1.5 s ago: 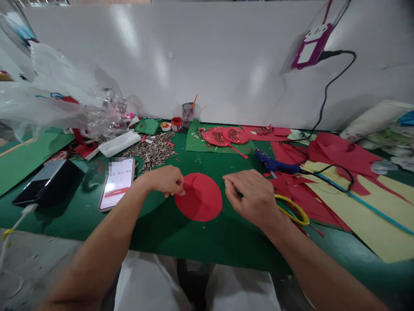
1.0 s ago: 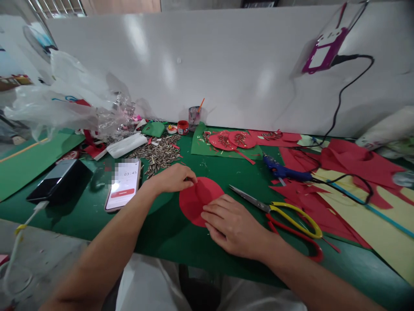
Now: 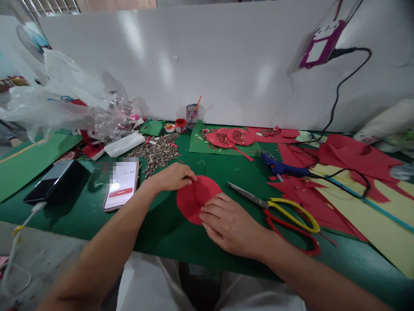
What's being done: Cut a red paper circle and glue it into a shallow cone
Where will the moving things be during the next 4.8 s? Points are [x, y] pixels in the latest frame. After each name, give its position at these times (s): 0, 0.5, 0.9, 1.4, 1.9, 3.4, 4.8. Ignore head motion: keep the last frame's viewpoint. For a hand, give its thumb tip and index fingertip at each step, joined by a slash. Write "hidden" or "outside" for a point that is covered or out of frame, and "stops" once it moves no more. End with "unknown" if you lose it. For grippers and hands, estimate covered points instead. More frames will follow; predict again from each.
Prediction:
left hand: [189, 181]/[197, 182] [191, 181]/[200, 185] [190, 181]/[199, 185] [192, 173]/[201, 173] [186, 159]/[194, 157] [187, 180]/[199, 184] [188, 180]/[197, 184]
right hand: [204, 222]/[198, 220] [204, 224]/[198, 221] [207, 218]/[200, 218] [222, 196]/[216, 197] [214, 215]/[211, 221] [243, 179]/[236, 180] [202, 216]/[195, 207]

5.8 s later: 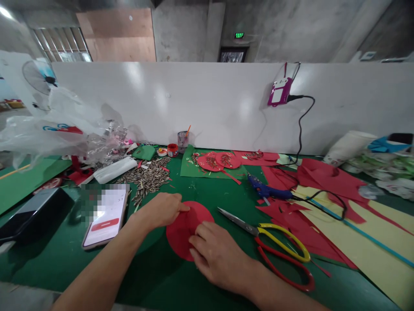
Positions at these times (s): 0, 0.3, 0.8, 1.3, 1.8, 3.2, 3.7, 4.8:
left hand: [179, 208]/[186, 212] [179, 207]/[188, 210] [175, 205]/[188, 208] [174, 206]/[188, 210] [175, 194]/[187, 195] [174, 192]/[186, 189] [174, 201]/[186, 202] [185, 273]/[183, 244]
right hand: [194, 248]/[192, 247] [195, 241]/[192, 242] [208, 218]/[204, 218] [202, 231]/[196, 232] [201, 240]/[192, 240] [197, 246]/[190, 246] [195, 246]/[186, 242] [192, 260]/[187, 233]

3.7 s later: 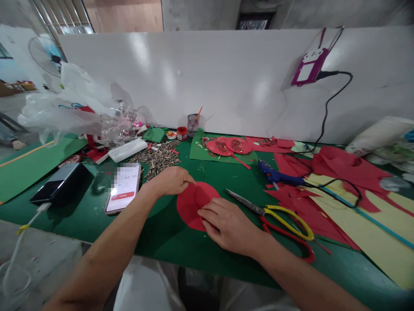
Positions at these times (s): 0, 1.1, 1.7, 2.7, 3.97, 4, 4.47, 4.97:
thin red paper strip: [196, 202] [198, 196] [200, 203] [200, 202] [226, 218] [230, 219] [256, 245] hidden
left hand: [185, 180]/[196, 182] [196, 239]/[193, 216] [186, 228]/[188, 208] [184, 196]/[195, 190] [185, 197]/[198, 188] [184, 197]/[198, 187] [191, 184]/[196, 190] [191, 185]/[195, 192]
right hand: [205, 219]/[197, 215] [201, 229]/[197, 208] [211, 218]/[207, 201] [202, 217]/[205, 216] [236, 226]/[236, 235] [241, 227]/[241, 237] [275, 243]/[275, 254] [213, 252]/[207, 227]

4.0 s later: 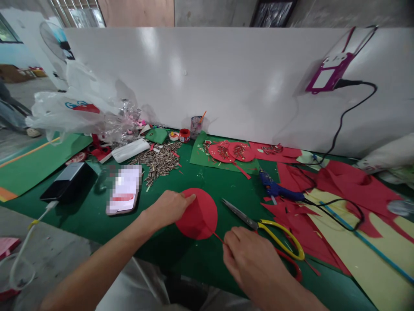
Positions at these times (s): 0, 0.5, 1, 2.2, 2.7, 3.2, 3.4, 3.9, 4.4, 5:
thin red paper strip: [219, 238] [240, 262] hidden [244, 269] stops
left hand: [180, 204]/[194, 195] [187, 193]/[192, 198] [187, 195]/[191, 201] [186, 195]/[195, 199] [190, 202]/[192, 205] [189, 192]/[195, 196] [184, 192]/[194, 197] [184, 196]/[195, 198] [186, 203]/[193, 200] [187, 203]/[195, 199]
right hand: [231, 243]/[230, 253] [263, 262]/[261, 272] [202, 263]/[198, 237] [188, 271]/[188, 245] [210, 300]/[199, 298] [219, 302]/[204, 296] [223, 304]/[207, 298] [220, 297]/[204, 292] [220, 282]/[205, 271] [213, 222]/[205, 214]

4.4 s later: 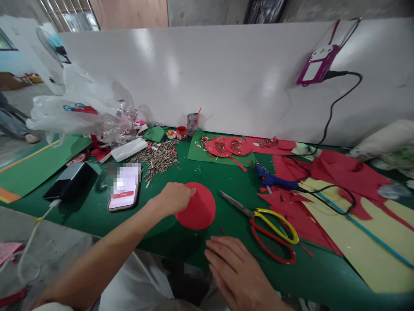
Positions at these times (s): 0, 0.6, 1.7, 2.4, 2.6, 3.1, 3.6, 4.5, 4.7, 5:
blue hot glue gun: [270, 179] [270, 179] [270, 179] [270, 179] [270, 179] [278, 165] [237, 189] [212, 193] stops
left hand: [185, 196]/[192, 193] [186, 196]/[193, 193] [190, 189]/[187, 193] [184, 196]/[192, 194] [184, 197]/[194, 192] [183, 200]/[194, 190] [186, 199]/[194, 191] [185, 201]/[195, 188] [184, 201]/[195, 188] [180, 205]/[191, 189]
right hand: [218, 264]/[203, 255] [211, 213]/[204, 205] [207, 211]/[198, 205] [282, 180]/[275, 170] [279, 186]/[268, 175] [285, 171]/[278, 161] [248, 194]/[237, 185] [223, 199]/[216, 194] stops

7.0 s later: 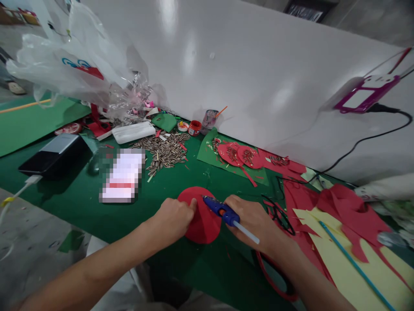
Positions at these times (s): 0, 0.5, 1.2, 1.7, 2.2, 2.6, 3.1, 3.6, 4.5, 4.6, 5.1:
thin red paper strip: [239, 273] [239, 273] [239, 273] [239, 273] [239, 273] [239, 273] [239, 273] [211, 229] [197, 204] [196, 204] [196, 208]
blue hot glue gun: [223, 211] [224, 212] [226, 207] [231, 223] [294, 206] [277, 200] stops
left hand: [184, 213]/[196, 199] [184, 214]/[195, 198] [183, 213]/[196, 198] [182, 213]/[195, 198] [177, 212]/[194, 199] [177, 214]/[192, 201] [181, 214]/[193, 201] [210, 231]/[207, 240] [199, 195]/[198, 198] [199, 194]/[197, 198] [195, 196]/[197, 197]
right hand: [231, 217]/[228, 215] [232, 219]/[229, 216] [233, 217]/[229, 214] [236, 223]/[231, 218] [307, 212]/[298, 206] [289, 202]/[279, 196] [270, 229]/[266, 224] [224, 239]/[221, 243] [202, 224]/[199, 219] [201, 222]/[198, 217] [205, 219]/[203, 221]

